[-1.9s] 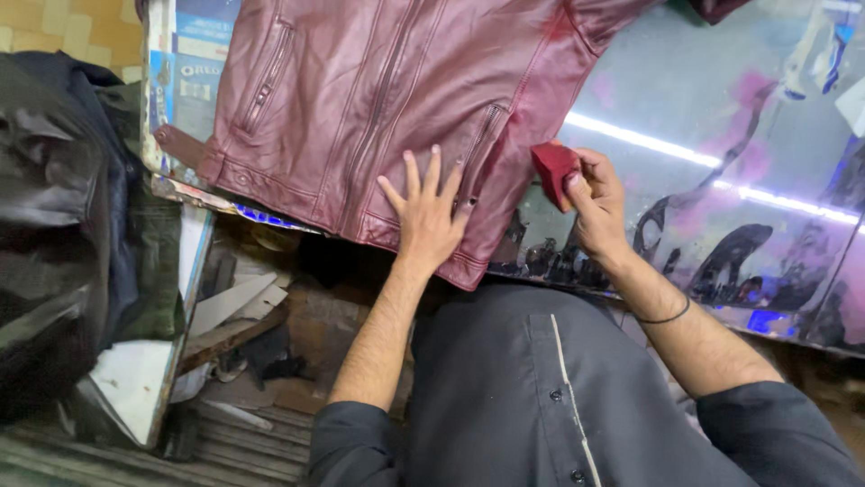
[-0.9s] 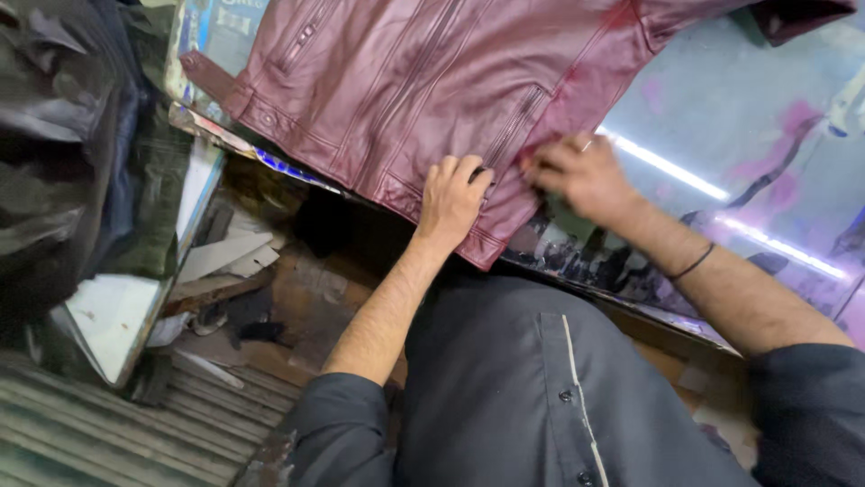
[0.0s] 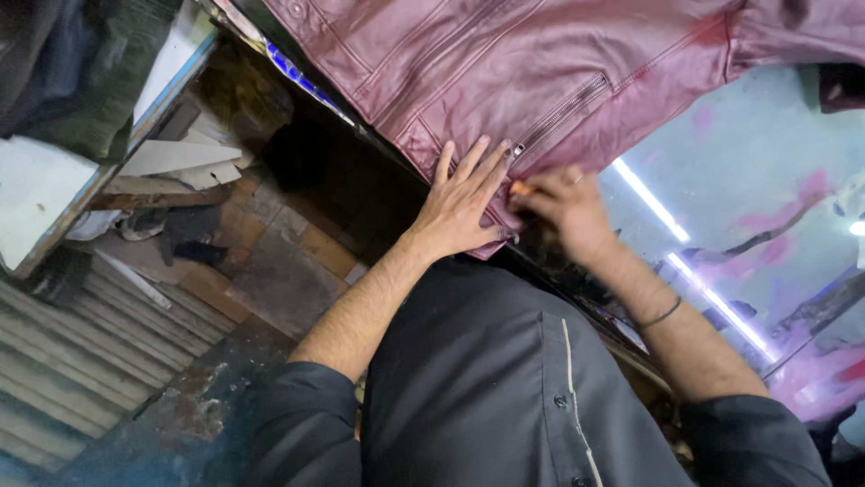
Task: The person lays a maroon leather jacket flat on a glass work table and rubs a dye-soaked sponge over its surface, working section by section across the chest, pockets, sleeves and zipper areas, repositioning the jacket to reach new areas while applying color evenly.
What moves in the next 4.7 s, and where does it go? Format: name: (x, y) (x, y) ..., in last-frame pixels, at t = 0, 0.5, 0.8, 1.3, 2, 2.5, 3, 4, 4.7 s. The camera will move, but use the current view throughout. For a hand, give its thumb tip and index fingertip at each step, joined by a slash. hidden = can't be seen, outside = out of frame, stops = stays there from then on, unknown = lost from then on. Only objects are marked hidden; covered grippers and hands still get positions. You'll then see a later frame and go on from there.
maroon leather jacket: (520, 61) (520, 61) (520, 61) (520, 61) (520, 61) (520, 61) (520, 61) (520, 61) outside
orange sponge soaked with red dye: (524, 191) (529, 184) (506, 194) (506, 180) (541, 181) (522, 194) (538, 189) (554, 201) (588, 159)
left hand: (502, 235)/(505, 154) (492, 228)/(497, 152) (471, 219)/(478, 162) (471, 218)/(480, 157) (476, 217)/(481, 150) (477, 225)/(482, 154) (476, 236)/(485, 178) (507, 204)/(515, 159) (518, 145)/(521, 86)
right hand: (544, 210)/(521, 191) (540, 200)/(532, 181) (514, 203)/(514, 189) (504, 191)/(500, 181) (537, 204)/(531, 190) (517, 208)/(511, 197) (525, 221)/(517, 194) (559, 227)/(557, 201) (572, 180)/(582, 153)

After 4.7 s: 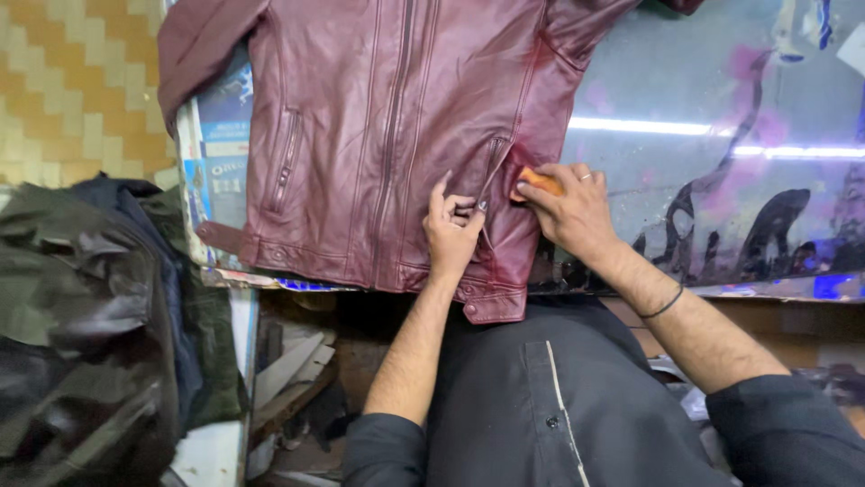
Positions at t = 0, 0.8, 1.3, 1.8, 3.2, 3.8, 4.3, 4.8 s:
maroon leather jacket: (403, 108) (409, 92) (408, 93) (405, 94) (407, 94) (402, 87) (399, 90) (403, 98)
orange sponge soaked with red dye: (534, 184) (501, 199) (506, 177) (506, 196) (525, 201) (490, 158) (481, 200) (487, 224)
left hand: (481, 208)/(450, 172) (476, 212)/(444, 189) (479, 212)/(455, 184) (481, 210)/(457, 181) (480, 208)/(456, 174) (460, 202)/(415, 164) (463, 202)/(418, 163) (485, 247)/(432, 206)
right hand: (537, 205)/(526, 185) (510, 221)/(487, 209) (515, 207)/(498, 196) (519, 220)/(501, 197) (534, 212)/(521, 196) (500, 188)/(486, 178) (500, 204)/(477, 196) (502, 234)/(481, 226)

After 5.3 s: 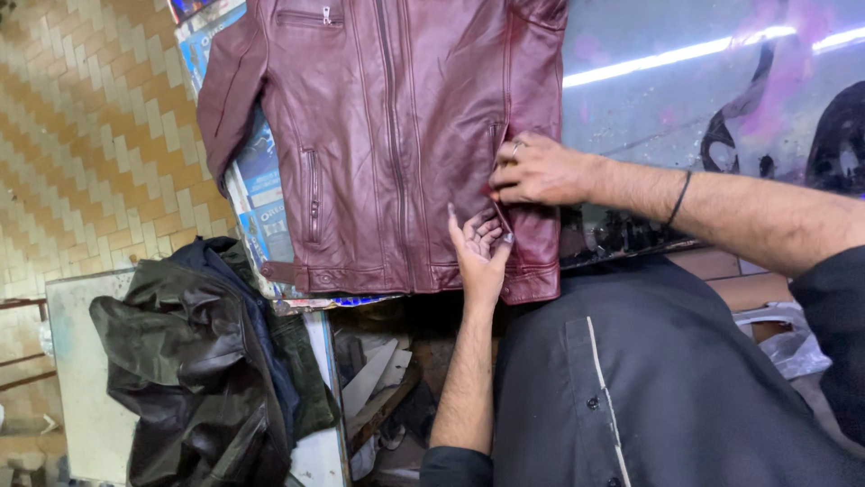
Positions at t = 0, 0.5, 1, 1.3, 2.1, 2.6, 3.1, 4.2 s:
maroon leather jacket: (396, 108) (399, 112) (399, 112) (399, 112) (399, 112) (399, 112) (399, 112) (439, 101)
orange sponge soaked with red dye: (499, 189) (495, 194) (500, 105) (507, 221) (512, 203) (518, 231) (530, 55) outside
left hand: (507, 242)/(450, 205) (492, 250)/(447, 206) (491, 250)/(446, 204) (492, 248)/(447, 205) (533, 255)/(486, 227) (532, 255)/(491, 225) (523, 262)/(492, 229) (561, 252)/(556, 244)
right hand: (521, 213)/(498, 211) (521, 217)/(501, 216) (526, 127)/(504, 124) (533, 220)/(512, 219) (540, 198)/(516, 190) (557, 223)/(524, 216) (561, 68)/(550, 68) (705, 197)/(655, 210)

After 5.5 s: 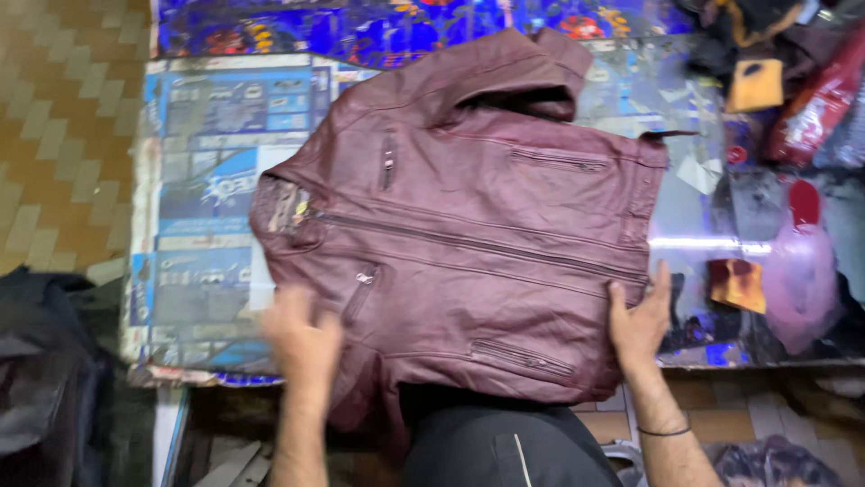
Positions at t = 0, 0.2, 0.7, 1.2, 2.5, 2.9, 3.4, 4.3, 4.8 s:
maroon leather jacket: (466, 237) (470, 236) (483, 249) (513, 276) (498, 278) (492, 266) stops
orange sponge soaked with red dye: (737, 284) (737, 284) (737, 284) (737, 284) (737, 284) (737, 284) (747, 283) (810, 269) (823, 301)
left hand: (332, 313)/(314, 300) (307, 277)/(267, 269) (313, 325)/(278, 306) (400, 361)/(368, 347) (442, 46)/(429, 41) (456, 200)/(458, 158) (481, 252)/(488, 214) (469, 241)/(461, 208) (467, 239)/(461, 207)
right hand: (616, 283)/(669, 260) (620, 289)/(664, 271) (638, 290)/(677, 259) (606, 297)/(642, 266) (590, 303)/(625, 277) (578, 308)/(611, 285) (679, 298)/(725, 282) (795, 281)/(801, 266) (819, 307)/(820, 289)

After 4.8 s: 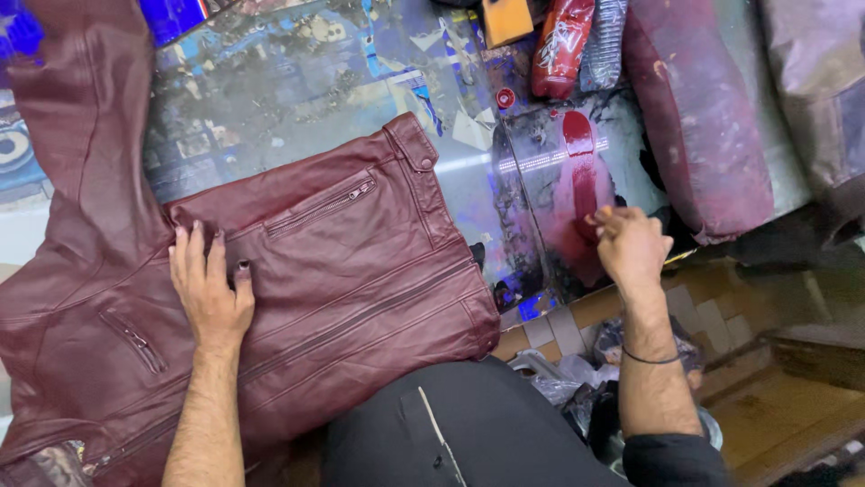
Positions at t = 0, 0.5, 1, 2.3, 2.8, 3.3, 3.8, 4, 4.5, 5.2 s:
maroon leather jacket: (243, 304) (243, 304) (243, 304) (243, 304) (243, 304) (276, 294) (287, 295) (290, 288) (282, 287) (287, 302)
orange sponge soaked with red dye: (603, 219) (561, 231) (454, 294) (457, 303) (446, 281) (402, 187) (399, 187) (399, 186) (398, 187) (431, 307)
left hand: (245, 265)/(221, 232) (253, 255)/(238, 228) (267, 284)/(244, 254) (328, 194)/(343, 178) (362, 202)/(369, 193) (363, 190)/(371, 185) (367, 187)/(382, 181) (367, 196)/(375, 191) (292, 228)/(302, 220) (287, 219)/(298, 212)
right hand: (603, 224)/(602, 207) (565, 236)/(569, 216) (481, 302)/(483, 269) (483, 323)/(493, 288) (453, 300)/(474, 267) (421, 193)/(427, 158) (422, 193)/(429, 160) (419, 193)/(430, 161) (419, 194)/(432, 161) (447, 318)/(477, 299)

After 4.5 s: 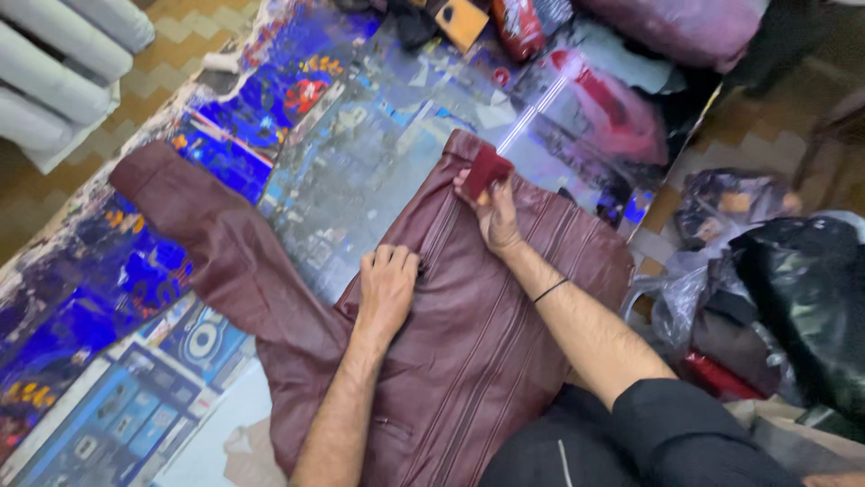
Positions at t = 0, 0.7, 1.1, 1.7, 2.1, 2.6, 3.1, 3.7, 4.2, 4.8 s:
orange sponge soaked with red dye: (485, 173) (580, 241) (507, 263) (498, 212) (472, 206) (529, 249) (485, 203) (468, 191) (469, 222) (482, 182)
left hand: (414, 271)/(417, 260) (406, 267)/(413, 254) (399, 274)/(405, 262) (398, 277)/(405, 262) (401, 277)/(408, 261) (405, 277)/(413, 259) (407, 277)/(416, 260) (419, 279)/(423, 266) (420, 280)/(423, 266) (428, 276)/(429, 263)
right hand: (497, 173)/(484, 149) (585, 247)/(596, 218) (535, 270)/(518, 256) (504, 226)/(493, 223) (490, 211)/(477, 212) (546, 251)/(532, 245) (495, 214)/(484, 213) (474, 214)/(461, 208) (475, 229)/(465, 222) (484, 205)/(475, 195)

